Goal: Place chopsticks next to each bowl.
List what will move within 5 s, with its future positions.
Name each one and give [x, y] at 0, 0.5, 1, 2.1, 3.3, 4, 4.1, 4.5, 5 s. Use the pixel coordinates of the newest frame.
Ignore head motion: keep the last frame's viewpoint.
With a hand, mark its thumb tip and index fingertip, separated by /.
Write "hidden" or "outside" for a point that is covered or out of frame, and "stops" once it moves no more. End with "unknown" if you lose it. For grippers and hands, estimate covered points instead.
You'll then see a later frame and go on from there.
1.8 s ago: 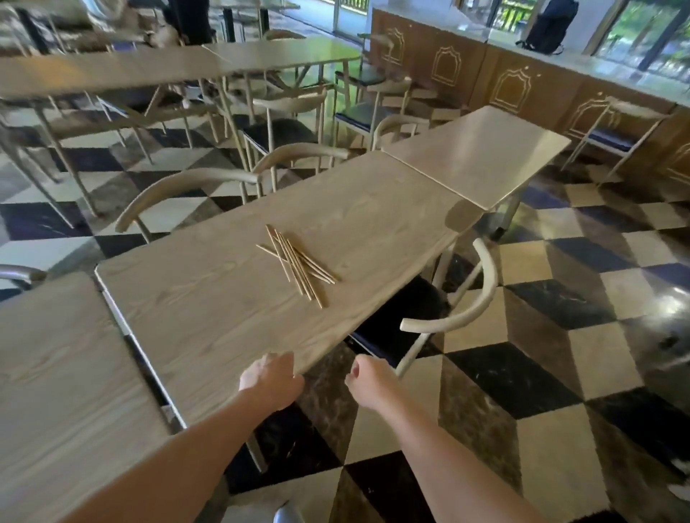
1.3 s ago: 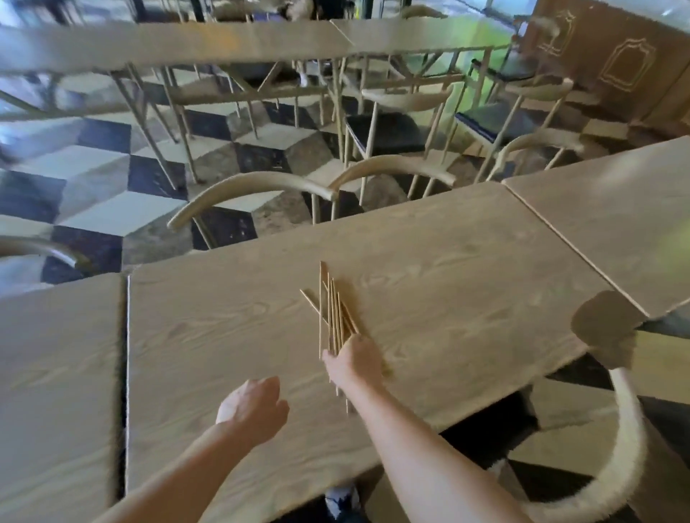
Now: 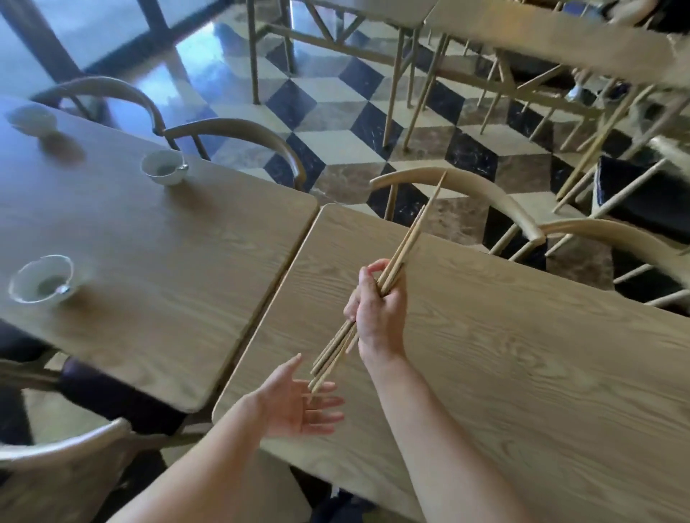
bunch of wooden chopsticks: [374, 297] [149, 358] outside outside outside outside outside outside outside
pair of wooden chopsticks: hidden hidden hidden [84, 316] [182, 319] [169, 317] [169, 317] [169, 312] [158, 310]
left hand: [306, 354]/[336, 393] [123, 392]/[198, 396] outside outside outside outside outside outside outside
right hand: [366, 271]/[371, 273] [108, 382]/[133, 432] outside outside [81, 318]/[95, 319] [78, 312]/[61, 310] [77, 312]/[60, 311] [80, 306]/[59, 306] [27, 292]/[22, 305]

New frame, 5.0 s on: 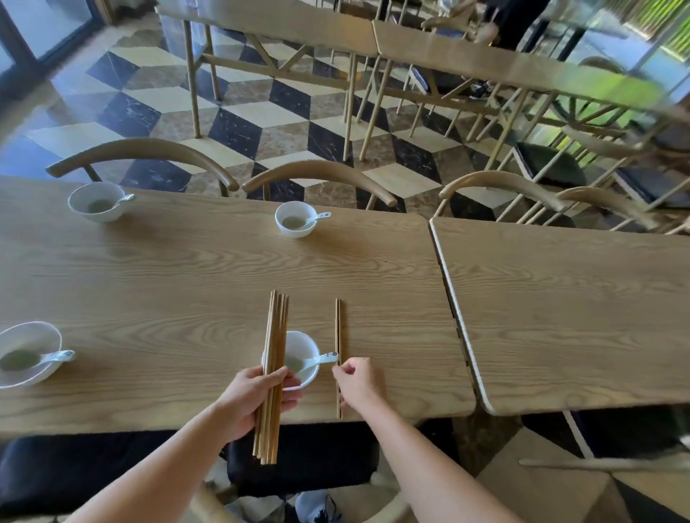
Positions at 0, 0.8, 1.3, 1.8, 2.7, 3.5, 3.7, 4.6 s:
bunch of wooden chopsticks: [272, 377] [308, 357] [323, 345] [320, 306] [263, 277] stops
pair of wooden chopsticks: hidden [327, 355] [343, 346] [339, 301] [339, 253] [336, 251] stops
left hand: [288, 371]/[294, 379] [327, 357]/[339, 368] [343, 362]/[346, 370] [338, 310]/[342, 318] [271, 280]/[276, 283] stops
right hand: [333, 367]/[335, 381] [329, 337]/[338, 336] [346, 324]/[350, 322] [340, 285]/[344, 286] [332, 247]/[343, 246] [334, 255]/[341, 253] stops

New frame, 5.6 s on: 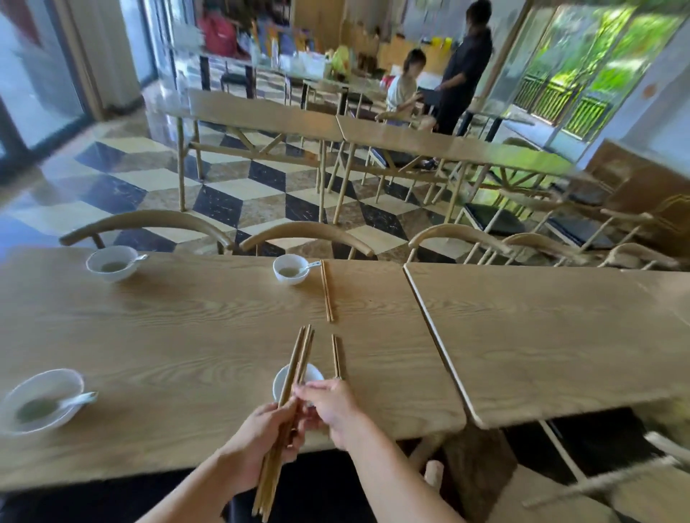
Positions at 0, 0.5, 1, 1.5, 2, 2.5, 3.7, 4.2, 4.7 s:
bunch of wooden chopsticks: [284, 421] [292, 503] outside [73, 500] [3, 468] outside outside outside outside
pair of wooden chopsticks: hidden [312, 434] [280, 464] [185, 425] [151, 421] [171, 404] [169, 418] stops
left hand: [301, 398]/[305, 412] [325, 492]/[340, 503] outside [104, 498]/[127, 500] [34, 463]/[53, 470] [16, 409]/[37, 412] [18, 393]/[37, 397] [17, 396]/[36, 401] [15, 399]/[34, 403]
right hand: [289, 391]/[291, 400] [323, 440]/[329, 452] [282, 485]/[293, 488] [122, 446]/[137, 435] [70, 417]/[94, 407] [119, 390]/[135, 379] [144, 390]/[139, 392] unknown

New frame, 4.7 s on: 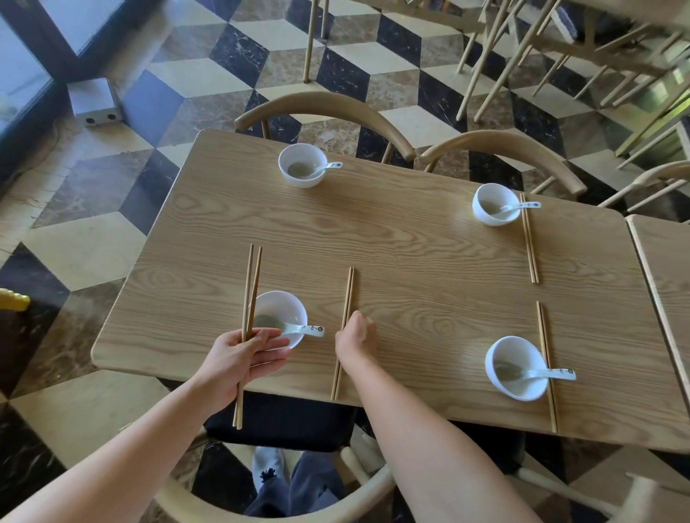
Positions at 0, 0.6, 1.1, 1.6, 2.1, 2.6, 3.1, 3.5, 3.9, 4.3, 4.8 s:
bunch of wooden chopsticks: [246, 336] [324, 341] [340, 321] [373, 207] [365, 210] [360, 213] [358, 210] stops
pair of wooden chopsticks: [344, 334] [345, 349] stops
left hand: [268, 332]/[280, 335] [339, 319]/[343, 349] [346, 315]/[355, 340] [285, 230]/[261, 213] stops
right hand: [351, 327]/[347, 330] [335, 304]/[334, 306] [345, 292]/[347, 294] [374, 194]/[379, 190] [350, 204]/[367, 204] [360, 214]/[364, 211] [360, 212]/[362, 208] stops

